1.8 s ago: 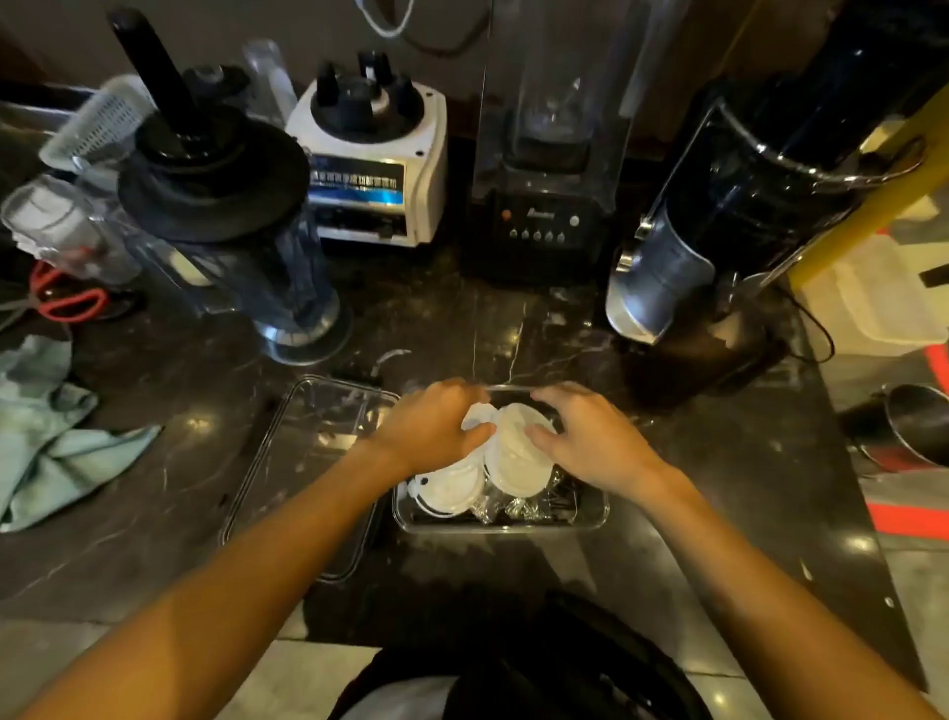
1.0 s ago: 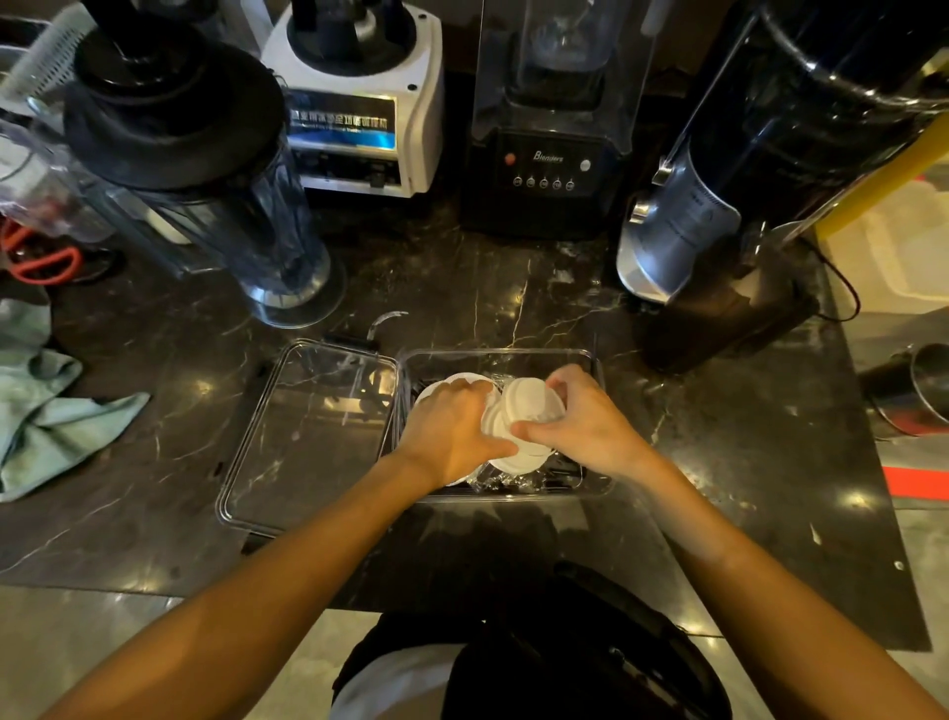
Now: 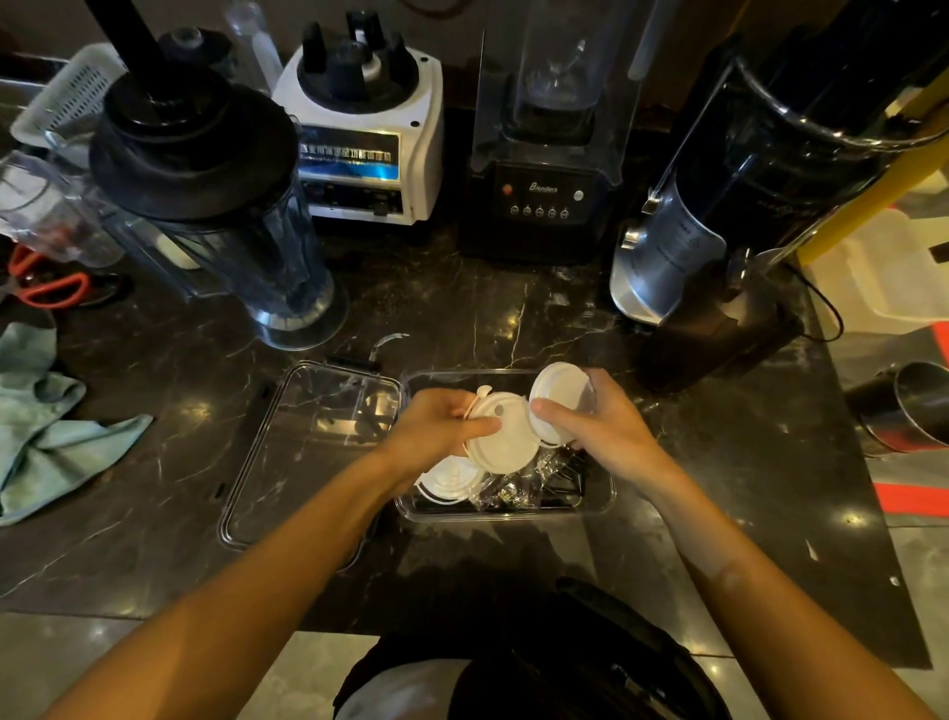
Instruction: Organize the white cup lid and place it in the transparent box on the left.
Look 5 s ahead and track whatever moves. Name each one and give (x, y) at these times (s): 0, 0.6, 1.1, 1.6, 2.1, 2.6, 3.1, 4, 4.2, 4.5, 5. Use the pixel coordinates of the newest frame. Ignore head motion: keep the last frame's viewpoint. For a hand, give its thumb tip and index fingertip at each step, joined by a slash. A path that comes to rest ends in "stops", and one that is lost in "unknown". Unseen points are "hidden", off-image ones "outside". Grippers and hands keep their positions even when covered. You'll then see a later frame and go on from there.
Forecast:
stack of white cup lids: (504, 432) (514, 417) (483, 424) (470, 423) (440, 407) (394, 411) (424, 406) (431, 416) (407, 422) (392, 424) (333, 435)
left hand: (496, 424)/(495, 416) (498, 396)/(511, 396) (474, 401)/(485, 406) (463, 408)/(475, 400) (431, 391)/(431, 389) (378, 402)/(386, 398) (413, 392)/(418, 384) (396, 398)/(412, 402) (393, 404)/(409, 401) (382, 415)/(387, 400) (325, 432)/(329, 418)
right hand: (532, 406)/(563, 376) (497, 446)/(520, 388) (472, 432)/(488, 404) (489, 423)/(491, 411) (501, 401)/(508, 403) (466, 430)/(493, 413) (529, 381)/(538, 385) (461, 390)/(466, 401) (433, 404)/(444, 410) (425, 392)/(441, 406) (452, 420)/(469, 416)

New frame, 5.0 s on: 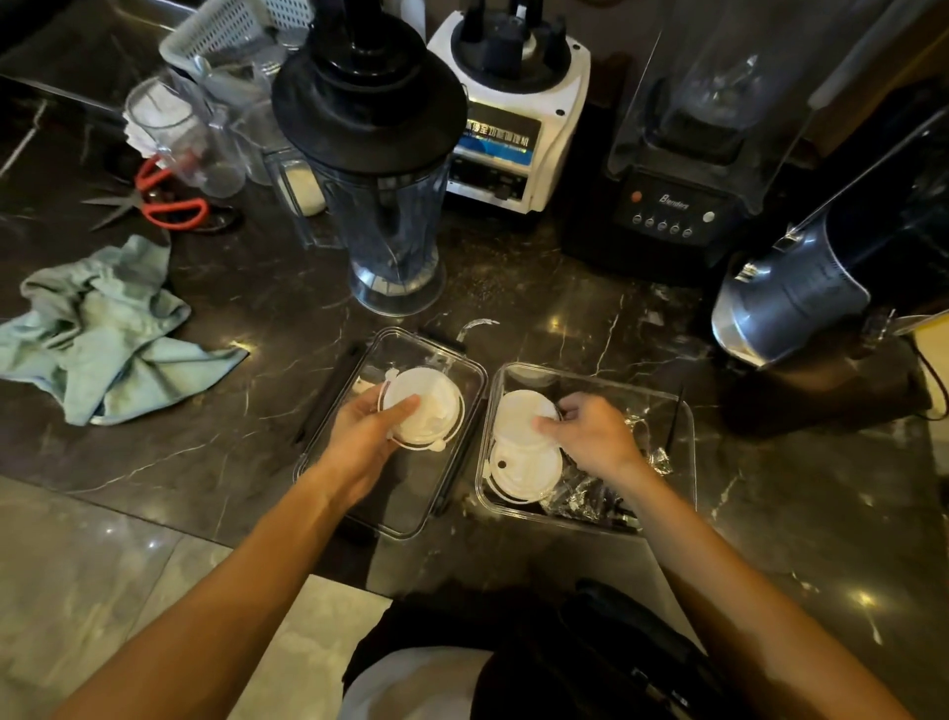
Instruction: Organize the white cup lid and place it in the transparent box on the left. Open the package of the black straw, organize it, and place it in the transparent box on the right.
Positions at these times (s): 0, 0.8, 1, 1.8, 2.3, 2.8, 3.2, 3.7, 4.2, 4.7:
stack of white cup lids: (525, 468) (525, 468) (518, 466) (560, 449) (558, 400) (419, 353) (420, 410) (420, 418) (410, 412) (410, 412)
left hand: (414, 404)/(415, 390) (422, 401)/(390, 381) (479, 412)/(468, 394) (555, 447)/(548, 413) (540, 378)/(536, 362) (390, 343)/(393, 348) (395, 401)/(394, 413) (401, 405)/(391, 414) (399, 389)/(372, 375) (593, 423)/(593, 419)
right hand: (537, 419)/(554, 418) (557, 425)/(553, 424) (525, 462)/(529, 432) (566, 446)/(577, 423) (571, 376)/(578, 371) (432, 330)/(441, 337) (423, 380)/(435, 378) (435, 392)/(439, 386) (440, 372)/(440, 364) (631, 431)/(632, 446)

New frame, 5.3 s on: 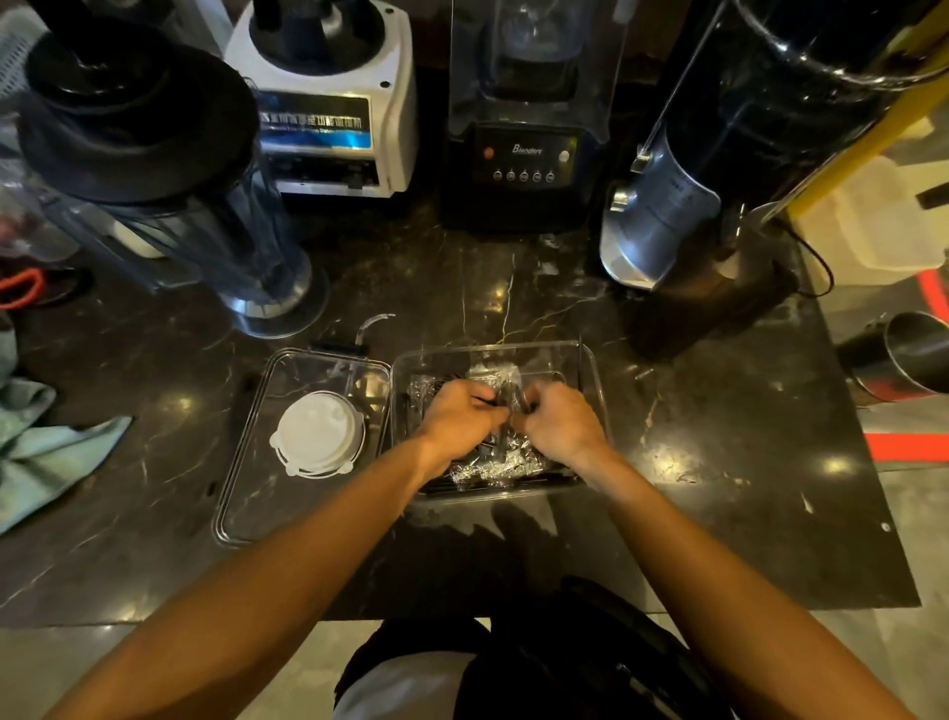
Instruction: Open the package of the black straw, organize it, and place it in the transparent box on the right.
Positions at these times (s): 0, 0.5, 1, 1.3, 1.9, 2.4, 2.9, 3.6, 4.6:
bunch of plastic-wrapped black utensils: (498, 428) (502, 404) (482, 396) (456, 398) (447, 402) (489, 398) (455, 399) (446, 390) (415, 410)
left hand: (506, 413)/(507, 409) (495, 384)/(502, 389) (492, 387)/(500, 399) (475, 415)/(477, 414) (476, 382)/(477, 396) (500, 355)/(504, 386) (471, 369)/(476, 375) (466, 380)/(476, 389) (434, 402)/(439, 393)
right hand: (510, 416)/(517, 420) (527, 391)/(524, 393) (508, 390)/(492, 387) (506, 398)/(498, 391) (535, 455)/(535, 461) (529, 409)/(541, 424) (530, 381)/(530, 401) (514, 363)/(522, 374) (478, 417)/(502, 436)

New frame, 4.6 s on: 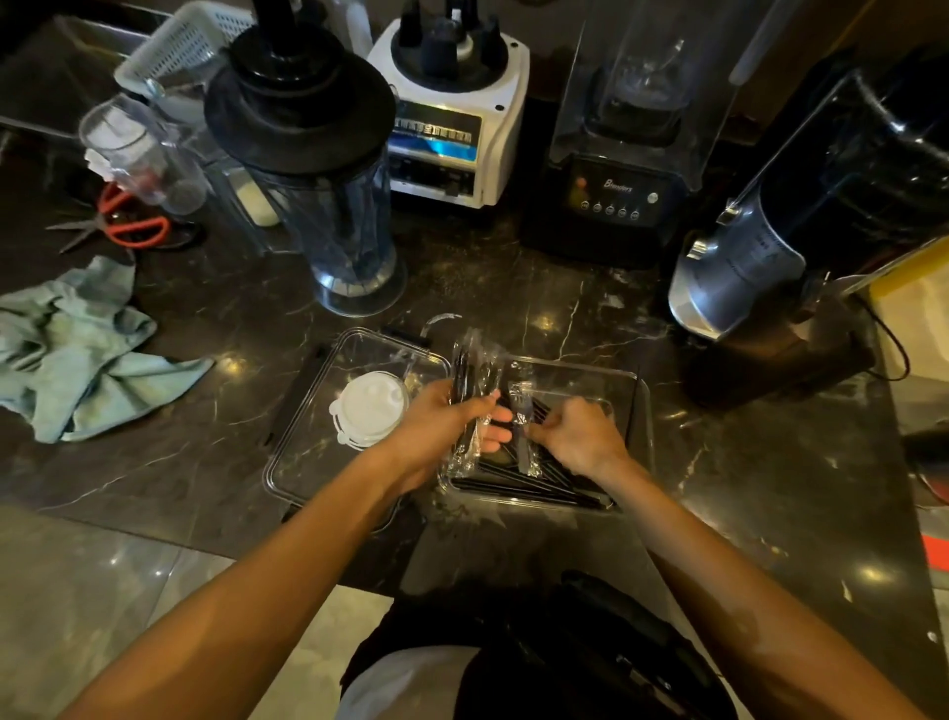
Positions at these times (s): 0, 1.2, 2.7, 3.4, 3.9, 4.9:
bunch of plastic-wrapped black utensils: (473, 404) (386, 381) (524, 422) (492, 357) (275, 430) (311, 440)
left hand: (492, 400)/(497, 394) (401, 381)/(411, 384) (559, 434)/(562, 423) (507, 332)/(514, 332) (296, 396)/(302, 397) (312, 430)/(254, 414)
right hand: (524, 427)/(543, 449) (460, 411)/(475, 430) (552, 342)/(518, 356) (515, 389)/(507, 391) (293, 450)/(296, 447) (337, 447)/(360, 463)

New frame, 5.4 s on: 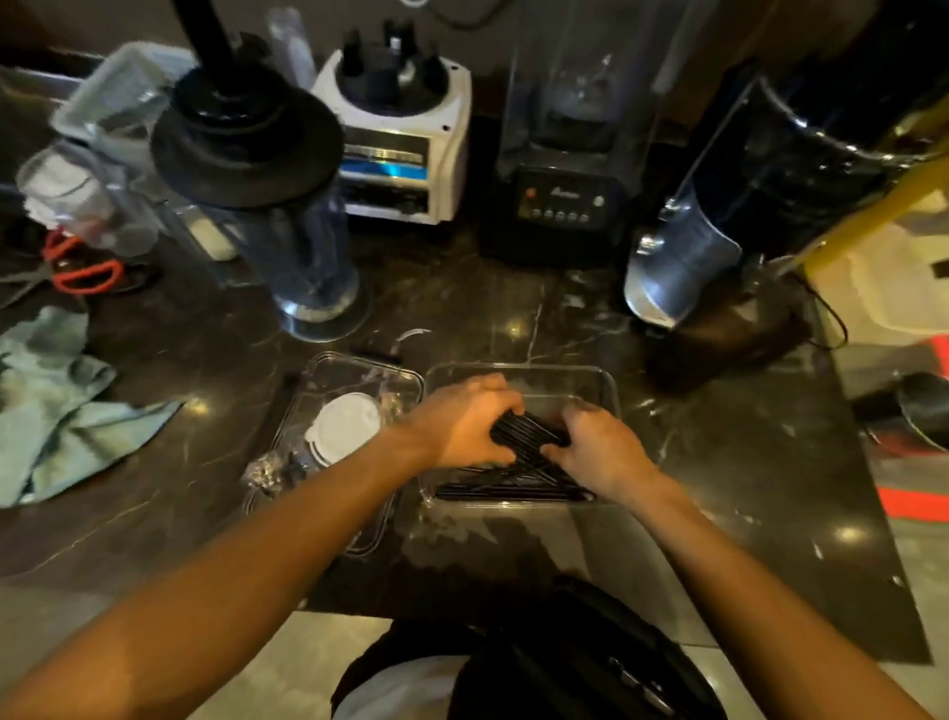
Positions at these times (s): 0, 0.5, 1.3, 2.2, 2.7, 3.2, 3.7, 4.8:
bundle of black straws: (522, 453) (523, 461) (522, 469) (519, 456) (516, 472) (522, 460) (520, 461) (562, 420)
left hand: (512, 457)/(521, 411) (486, 494)/(528, 410) (495, 498)/(508, 449) (486, 487)/(509, 430) (482, 504)/(510, 436) (501, 466)/(505, 442) (502, 470)/(505, 437) (540, 450)/(547, 433)
right hand: (544, 447)/(556, 429) (539, 487)/(539, 427) (551, 448)/(542, 439) (532, 482)/(529, 432) (539, 497)/(527, 438) (543, 487)/(532, 443) (534, 473)/(529, 445) (581, 355)/(568, 363)

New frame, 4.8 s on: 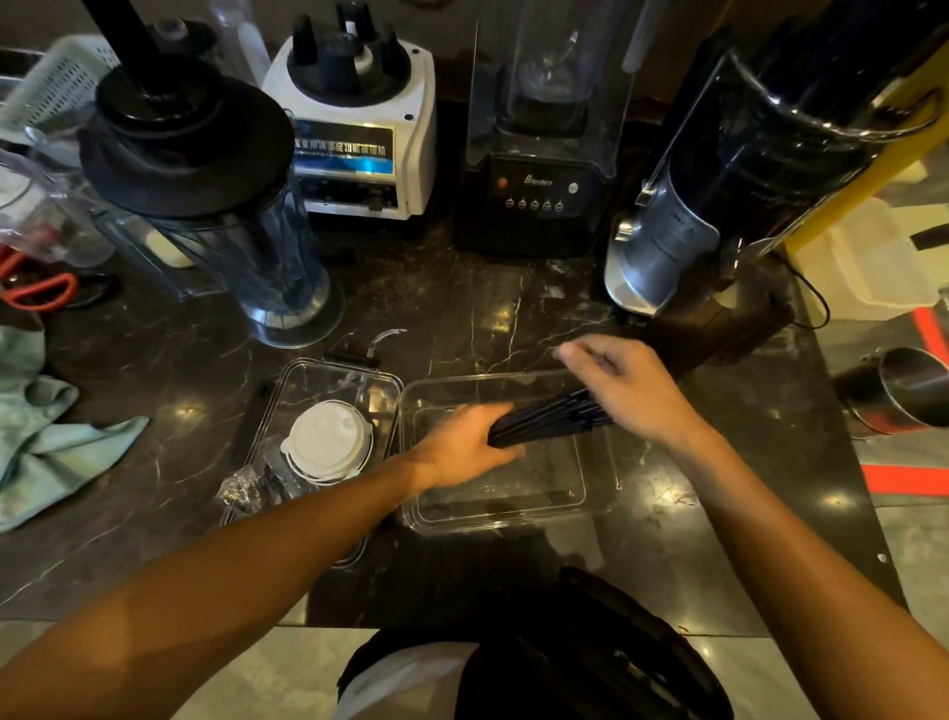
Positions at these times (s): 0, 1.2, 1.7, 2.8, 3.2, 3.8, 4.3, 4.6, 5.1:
bundle of black straws: (540, 420) (514, 394) (522, 407) (501, 437) (509, 453) (489, 434) (476, 434) (462, 440) (479, 438)
left hand: (521, 450)/(528, 432) (525, 426)/(531, 403) (529, 444)/(540, 414) (492, 404)/(478, 407) (487, 405)/(479, 419) (428, 327)/(431, 351) (421, 364)/(430, 389) (418, 365)/(425, 387) (423, 379)/(420, 366)
right hand: (555, 354)/(543, 362) (484, 423)/(499, 372) (485, 421)/(488, 402) (484, 456)/(478, 449) (478, 465)/(482, 466) (453, 410)/(454, 410) (443, 410)/(440, 413) (429, 429)/(422, 433) (470, 456)/(469, 451)

